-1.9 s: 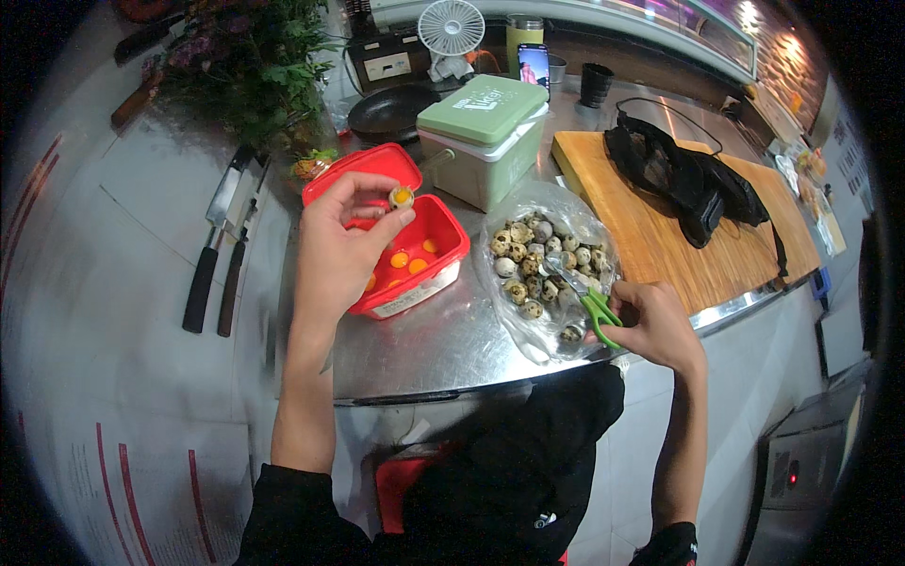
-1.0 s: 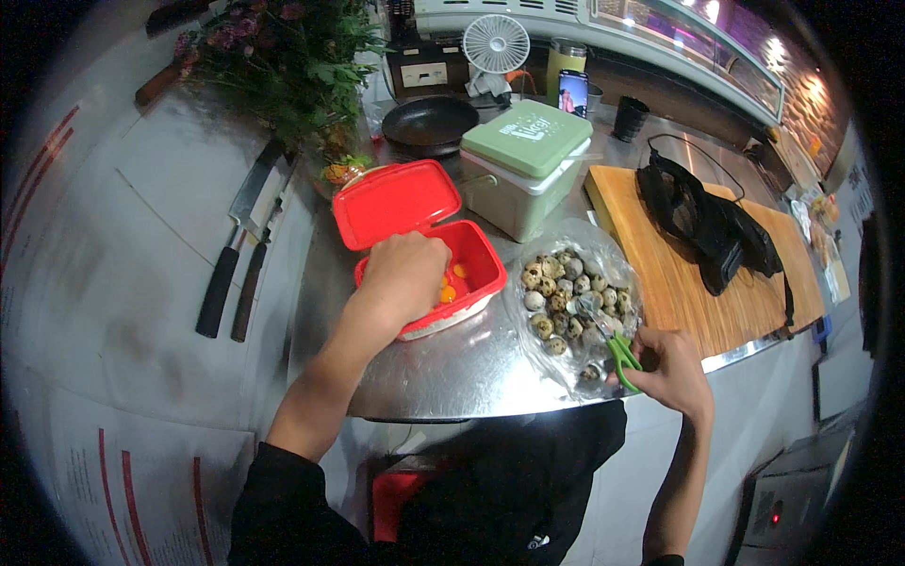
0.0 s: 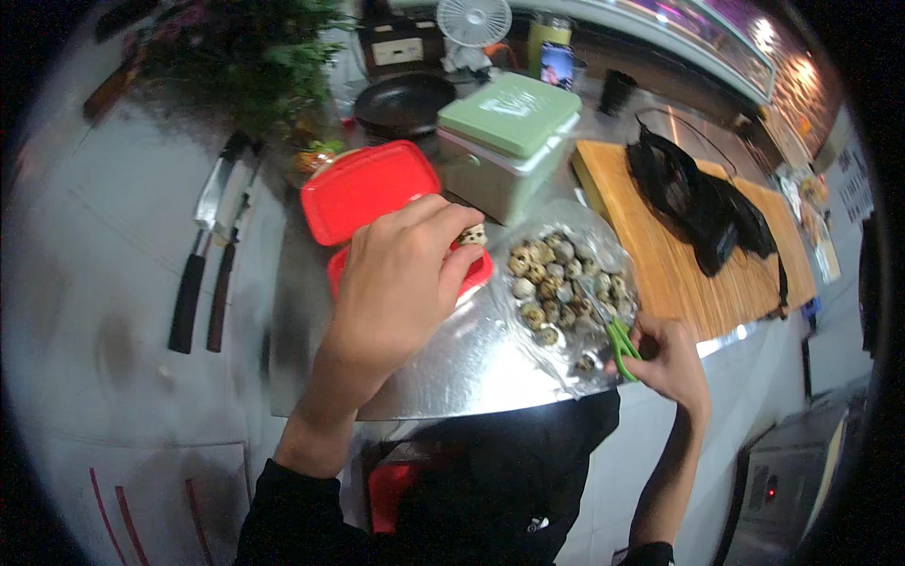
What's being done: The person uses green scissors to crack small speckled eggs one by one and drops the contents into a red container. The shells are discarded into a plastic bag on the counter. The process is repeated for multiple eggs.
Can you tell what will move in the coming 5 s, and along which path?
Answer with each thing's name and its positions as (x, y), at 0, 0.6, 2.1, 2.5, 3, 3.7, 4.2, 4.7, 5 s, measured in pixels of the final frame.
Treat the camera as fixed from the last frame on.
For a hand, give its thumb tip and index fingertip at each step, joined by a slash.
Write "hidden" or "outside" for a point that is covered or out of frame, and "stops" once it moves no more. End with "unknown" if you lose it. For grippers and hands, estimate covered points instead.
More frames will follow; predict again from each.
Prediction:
green-handled scissors: (612, 331) (602, 326) (581, 343) (582, 340) (590, 338) (599, 322) (604, 327) (612, 334) (615, 335)
speckled quail egg: hidden hidden (553, 301) (556, 298) (551, 298) (551, 303) (424, 238) (442, 265) (441, 259)
left hand: (477, 252)/(471, 227) (542, 300)/(543, 284) (547, 315)/(547, 285) (546, 310)/(548, 281) (547, 310)/(545, 278) (555, 322)/(548, 282) (422, 252)/(418, 228) (426, 271)/(431, 254) (424, 268)/(434, 255)
right hand: (605, 364)/(642, 355) (601, 360)/(637, 352) (570, 398)/(616, 335) (572, 394)/(614, 332) (591, 378)/(619, 354) (595, 355)/(630, 348) (601, 359)/(635, 353) (604, 365)/(638, 358) (607, 367)/(640, 360)

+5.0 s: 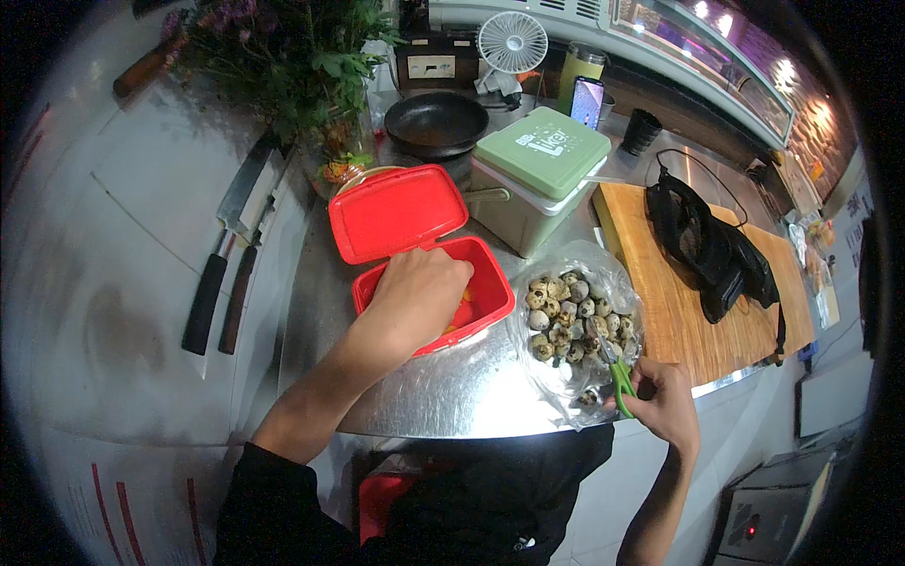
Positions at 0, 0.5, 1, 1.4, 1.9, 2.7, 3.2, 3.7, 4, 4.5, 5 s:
green-handled scissors: (618, 372) (620, 371) (617, 368) (611, 365) (607, 362) (613, 356) (611, 362) (590, 375) stops
speckled quail egg: (460, 285) (461, 275) (462, 261) (566, 350) hidden hidden hidden hidden hidden hidden hidden
speckled quail egg: (588, 398) (588, 398) (588, 398) (588, 398) (588, 398) (586, 394) (562, 330) stops
left hand: (443, 291)/(453, 280) (445, 285)/(444, 282) (460, 274)/(462, 244) (565, 355)/(566, 338) (559, 364)/(568, 344) (579, 402)/(596, 375) (560, 330)/(555, 306) (561, 345)/(561, 306) (558, 347)/(566, 311) (556, 345)/(561, 312) (556, 344)/(559, 311)
right hand: (607, 401)/(638, 397) (607, 401)/(639, 397) (605, 398)/(639, 396) (602, 393)/(640, 395) (601, 392)/(634, 390) (604, 382)/(636, 389) (601, 390)/(635, 389) (574, 421)/(618, 374) (570, 427)/(622, 365) (572, 425)/(624, 371) (568, 427)/(620, 373)

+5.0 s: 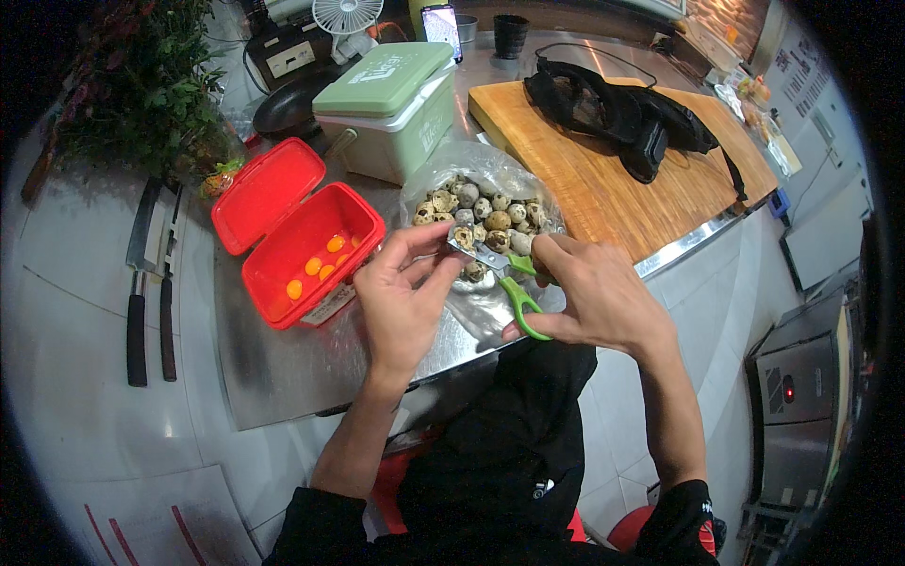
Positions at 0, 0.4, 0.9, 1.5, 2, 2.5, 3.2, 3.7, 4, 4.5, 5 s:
green-handled scissors: (511, 276) (509, 279) (526, 279) (538, 258) (557, 253) (571, 259) (580, 262) (581, 263) (583, 263) (563, 258) (550, 252)
speckled quail egg: (462, 239) (465, 241) (472, 244) (468, 242) (293, 185) (340, 250) (322, 238) (308, 228) (298, 221) (387, 206) (479, 272)
left hand: (459, 256)/(447, 221) (462, 257)/(450, 225) (469, 262)/(457, 230) (472, 261)/(457, 229) (301, 197)/(294, 170) (338, 263)/(333, 245) (336, 254)/(333, 257) (331, 264)/(330, 239) (302, 236)/(301, 208) (390, 239)/(382, 204) (475, 278)/(477, 261)
right hand: (509, 341)/(550, 264) (508, 340)/(550, 265) (532, 329)/(566, 290) (535, 298)/(578, 280) (546, 290)/(589, 278) (557, 299)/(595, 282) (566, 310)/(601, 289) (565, 311)/(602, 289) (566, 310)/(602, 289) (548, 294)/(587, 285) (541, 288)/(582, 284)

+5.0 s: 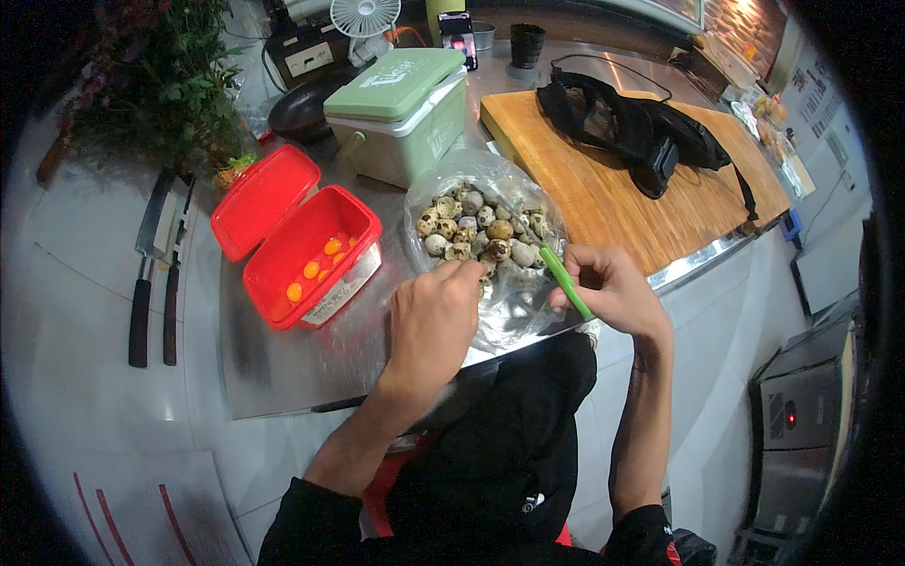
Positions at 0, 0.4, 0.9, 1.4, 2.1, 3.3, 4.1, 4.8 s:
green-handled scissors: (552, 263) (544, 266) (504, 294) (526, 301) (534, 332) (547, 343) (531, 288) (511, 291)
left hand: (476, 286)/(479, 269) (449, 267)/(451, 243) (445, 295)/(448, 274) (433, 288)/(457, 264) (479, 276)/(474, 260) (481, 266)/(467, 242) (477, 267)/(457, 219) (472, 261)/(446, 219)
right hand: (539, 299)/(583, 298) (534, 301)/(580, 300) (510, 320)/(545, 302) (535, 328)/(572, 295) (535, 366)/(580, 344) (534, 376)/(577, 347) (524, 331)/(568, 295) (501, 350)/(556, 278)

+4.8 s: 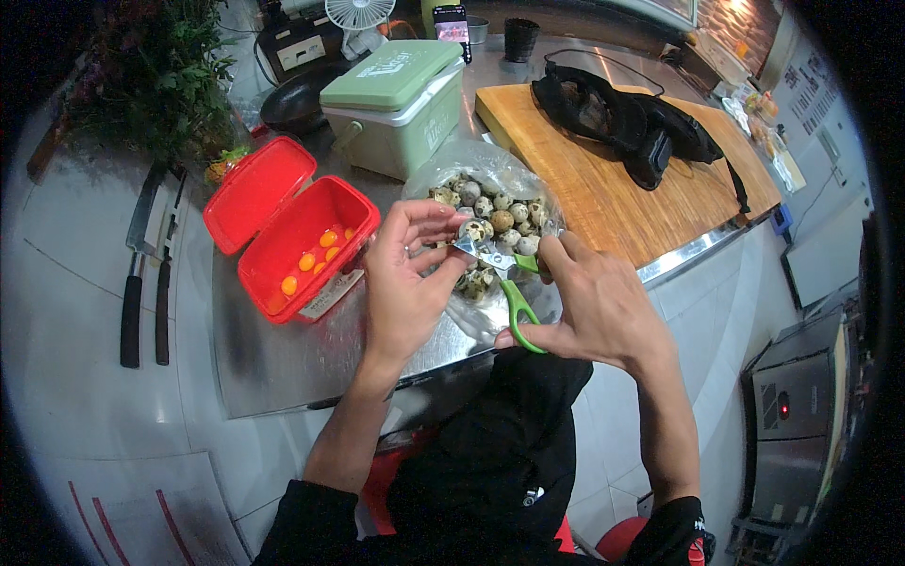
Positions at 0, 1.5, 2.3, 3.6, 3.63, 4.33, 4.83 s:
green-handled scissors: (511, 280) (542, 259) (559, 266) (571, 270) (572, 271) (557, 264) (554, 262)
speckled quail egg: (474, 233) (462, 232) (335, 237) (314, 192) (333, 193) hidden hidden
left hand: (471, 251)/(446, 208) (464, 252)/(454, 215) (335, 248)/(324, 232) (315, 212)/(304, 181) (336, 217)/(324, 183) (453, 264)/(448, 262) (451, 277)/(465, 246)
right hand: (502, 340)/(555, 268) (538, 298)/(581, 286) (553, 303)/(593, 285) (559, 306)/(599, 291) (559, 305)/(599, 291) (548, 297)/(590, 289) (545, 297)/(589, 291)

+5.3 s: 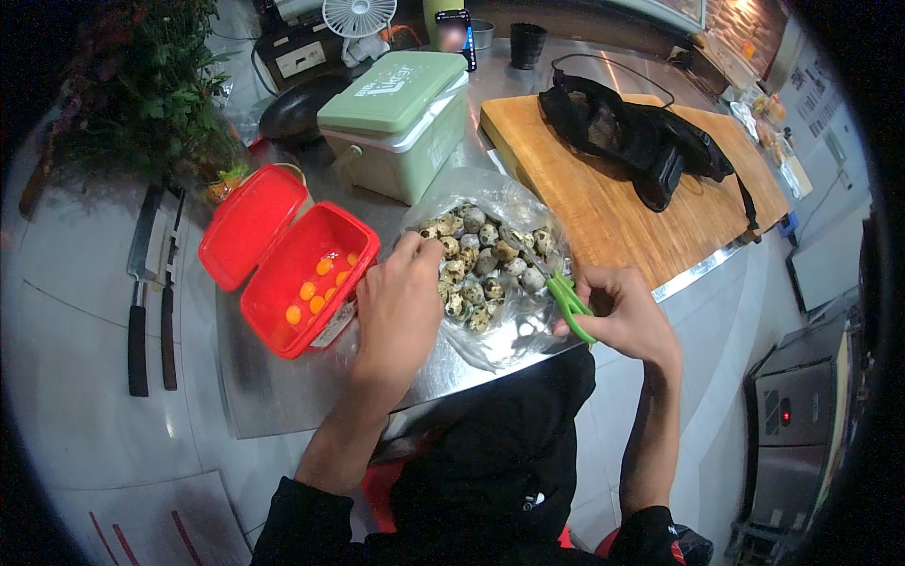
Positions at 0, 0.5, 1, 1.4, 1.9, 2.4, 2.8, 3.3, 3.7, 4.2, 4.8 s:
green-handled scissors: (559, 291) (553, 290) (550, 294) (521, 302) (512, 308) (530, 307) (535, 299) (536, 286) (537, 285) (538, 280) (547, 280)
pale speckled quail egg: (445, 263) (459, 263) (473, 263) (478, 257) (476, 262) (473, 262) (470, 258) (470, 259) (395, 233) (316, 241) hidden
left hand: (428, 271)/(430, 251) (433, 268)/(434, 241) (478, 276)/(459, 236) (473, 281)/(460, 242) (468, 282)/(455, 246) (474, 284)/(453, 252) (473, 282)/(451, 245) (475, 281)/(451, 244) (401, 266)/(385, 209) (320, 257)/(312, 229) (333, 275)/(337, 259)
right hand: (549, 325)/(592, 317) (548, 324)/(587, 317) (544, 330)/(586, 317) (520, 353)/(559, 295) (501, 369)/(552, 299) (524, 357)/(569, 329) (527, 347)/(572, 333) (526, 323)/(575, 316) (533, 322)/(580, 308) (535, 318)/(577, 297) (545, 316)/(585, 296)

